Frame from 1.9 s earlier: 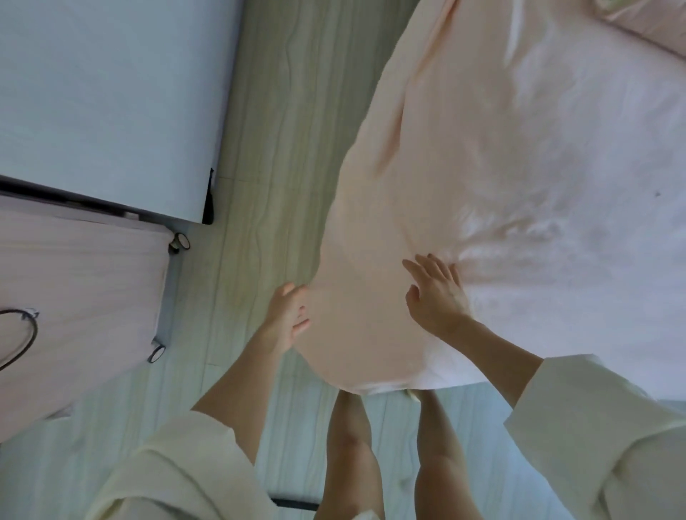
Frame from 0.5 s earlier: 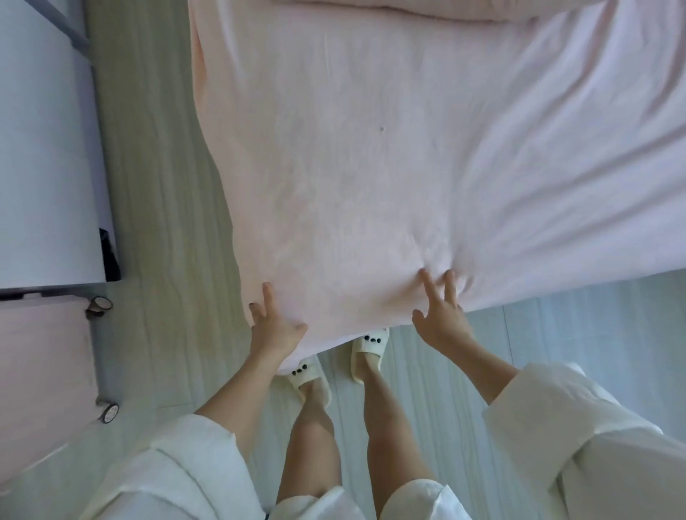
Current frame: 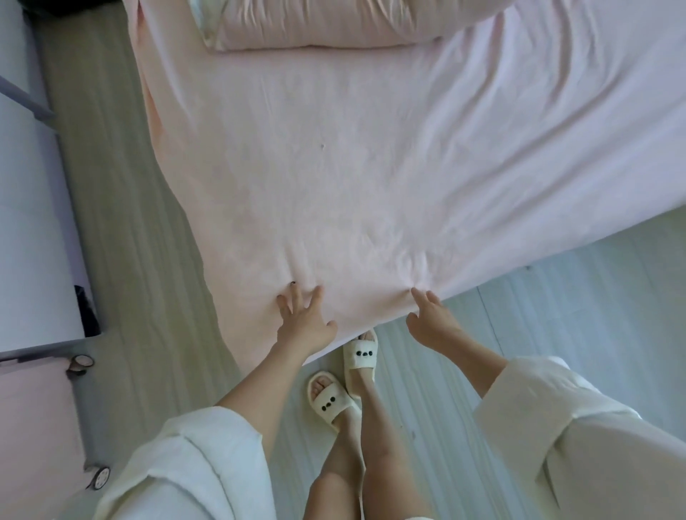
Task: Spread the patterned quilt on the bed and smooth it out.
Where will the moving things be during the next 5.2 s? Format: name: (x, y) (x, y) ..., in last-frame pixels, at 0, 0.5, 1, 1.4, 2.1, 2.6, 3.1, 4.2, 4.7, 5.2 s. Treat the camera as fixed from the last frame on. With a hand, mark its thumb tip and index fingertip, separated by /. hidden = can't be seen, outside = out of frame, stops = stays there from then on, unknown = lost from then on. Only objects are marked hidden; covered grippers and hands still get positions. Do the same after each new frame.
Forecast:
floral quilt with pink underside: (343, 21) (343, 21) (343, 21) (343, 21) outside outside outside outside outside outside
left hand: (330, 316)/(317, 280) (376, 266)/(357, 235) (504, 65)/(476, 43) outside outside (514, 60)/(506, 22) outside outside outside outside
right hand: (415, 313)/(414, 286) (454, 264)/(449, 243) (597, 70)/(578, 57) outside outside outside outside outside outside outside

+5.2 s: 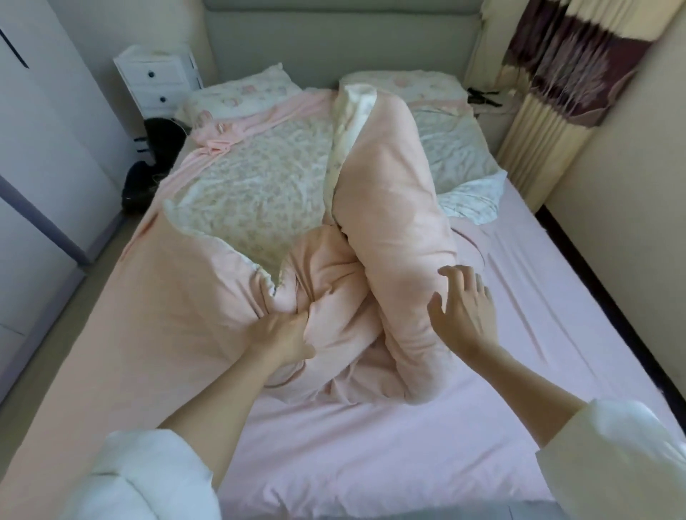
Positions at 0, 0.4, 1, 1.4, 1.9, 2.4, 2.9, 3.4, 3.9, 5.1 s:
floral quilt with pink underside: (332, 225) (343, 239) (362, 260) (370, 295) (359, 320) (300, 358) (251, 386) (227, 389) (245, 375) (269, 317)
left hand: (311, 346)/(300, 318) (300, 378)/(309, 344) (314, 394)/(305, 335) (345, 439)/(355, 374) (298, 493)/(299, 442) outside outside/(68, 511) (22, 500)/outside (40, 503)/(28, 483) (96, 408)/(110, 386)
right hand: (438, 295)/(438, 275) (393, 278)/(398, 240) (416, 391)/(405, 338) (405, 414)/(410, 379) (363, 459)/(367, 433) (245, 510)/(253, 484) outside/(168, 514) (156, 497)/(159, 462) (152, 497)/(154, 486) (160, 389)/(178, 361)

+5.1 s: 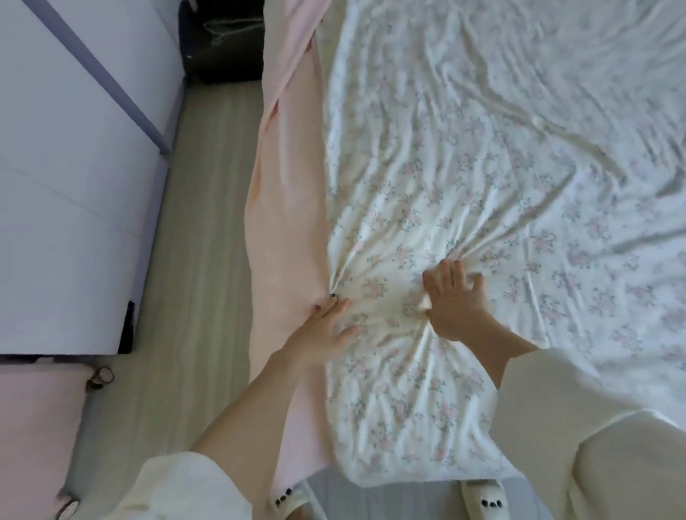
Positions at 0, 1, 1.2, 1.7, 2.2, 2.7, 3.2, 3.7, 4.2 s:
floral quilt with pink underside: (504, 204) (510, 130) (510, 130) (510, 130) (463, 167) (459, 167) (443, 165) stops
pink bed sheet: (287, 236) (287, 236) (287, 236) (287, 236) (287, 236) (287, 236) (292, 202) (301, 151) (307, 137)
left hand: (356, 324)/(346, 295) (213, 156)/(231, 142) (226, 98)/(249, 93) (294, 76)/(324, 75) (324, 94)/(345, 100) (300, 79)/(321, 93) (278, 97)/(286, 95) (242, 60)/(255, 61) (230, 27)/(231, 12)
right hand: (424, 300)/(433, 264) (301, 195)/(314, 179) (313, 170)/(327, 161) (327, 146)/(349, 140) (330, 162)/(339, 157) (319, 150)/(329, 145) (288, 154)/(301, 159) (254, 97)/(271, 102) (245, 89)/(248, 94)

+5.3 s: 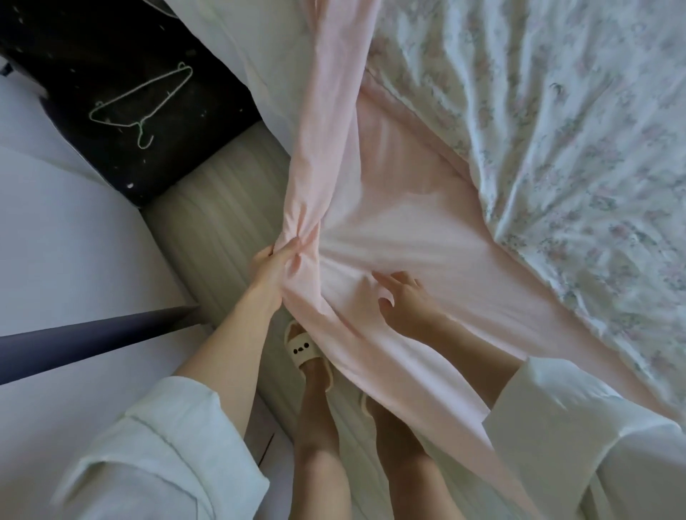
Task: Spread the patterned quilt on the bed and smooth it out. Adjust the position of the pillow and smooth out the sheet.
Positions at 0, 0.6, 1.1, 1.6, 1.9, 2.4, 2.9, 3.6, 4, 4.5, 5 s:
pink bed sheet: (391, 236) (369, 227) (413, 205) (413, 205) (413, 205) (413, 205) (334, 92) (313, 26) outside outside outside
left hand: (300, 239)/(290, 246) (207, 280)/(204, 287) (228, 282)/(237, 280) (354, 221)/(352, 191) (405, 199)/(412, 162) (321, 110)/(308, 96) (308, 11)/outside outside outside outside/(62, 10) outside
right hand: (384, 296)/(372, 268) (314, 292)/(311, 262) (341, 269)/(339, 249) (430, 261)/(433, 221) (435, 254)/(421, 236) (407, 154)/(394, 134) (357, 82)/(356, 75) outside outside outside outside

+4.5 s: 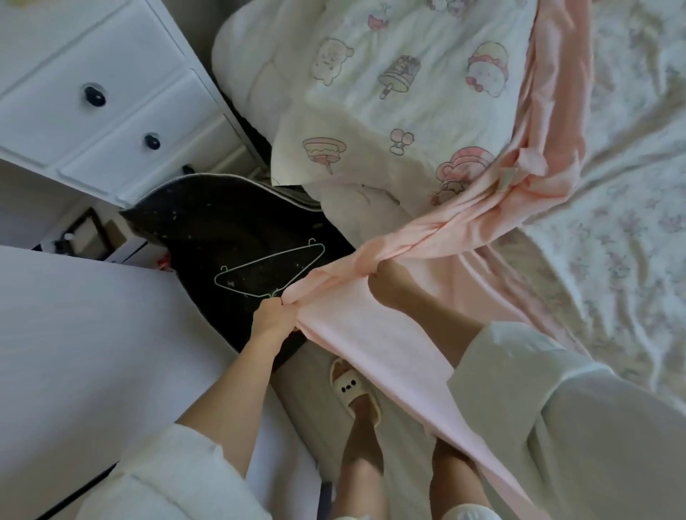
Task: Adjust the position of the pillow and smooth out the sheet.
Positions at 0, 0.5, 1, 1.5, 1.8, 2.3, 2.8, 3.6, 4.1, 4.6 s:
pink bed sheet: (429, 252) (461, 240) (482, 223) (482, 223) (482, 223) (482, 223) (482, 223) (519, 111) (490, 139) (450, 95)
cartoon print pillow: (407, 97) (407, 97) (407, 97) (419, 48) (418, 17) outside outside (639, 197) stops
left hand: (294, 302)/(295, 305) (316, 252)/(307, 242) (353, 100)/(314, 85) (357, 59)/(305, 73) outside outside outside (551, 128)/(503, 114) (483, 104)/(465, 115) (425, 84)/(419, 92)
right hand: (377, 278)/(372, 290) (398, 232)/(398, 245) (480, 106)/(491, 93) (464, 74)/(487, 80) (502, 3)/outside outside outside (627, 155)/(639, 128) (604, 168)/(625, 133) (489, 105)/(487, 89)

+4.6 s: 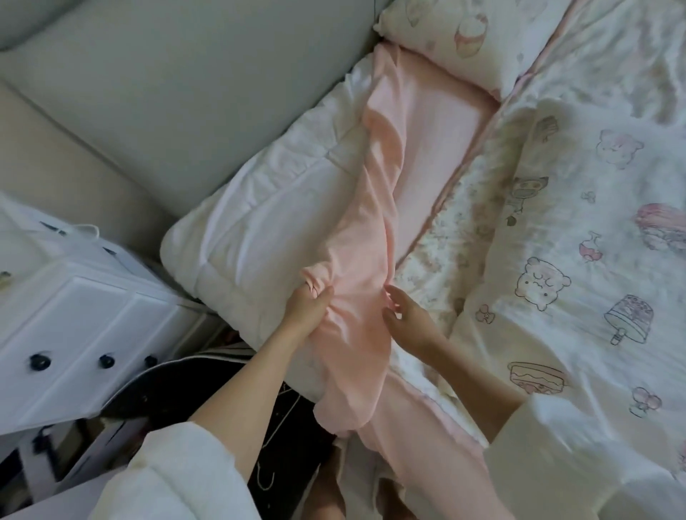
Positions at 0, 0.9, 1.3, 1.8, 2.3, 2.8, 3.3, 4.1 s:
pink bed sheet: (364, 268) (325, 235) (309, 225) (263, 239) (269, 266) (292, 264) (293, 243) (287, 244)
left hand: (330, 289)/(329, 290) (167, 295)/(166, 293) (112, 307)/(112, 312) (92, 305)/(93, 298) (134, 302)/(125, 297) (196, 264)/(180, 255) (182, 230)/(180, 232) (163, 226)/(150, 226)
right hand: (386, 307)/(385, 282) (268, 303)/(268, 278) (247, 292)/(246, 272) (187, 250)/(163, 229) (157, 233)/(148, 215) (228, 214)/(215, 202) (235, 186)/(229, 184) (229, 190)/(212, 179)

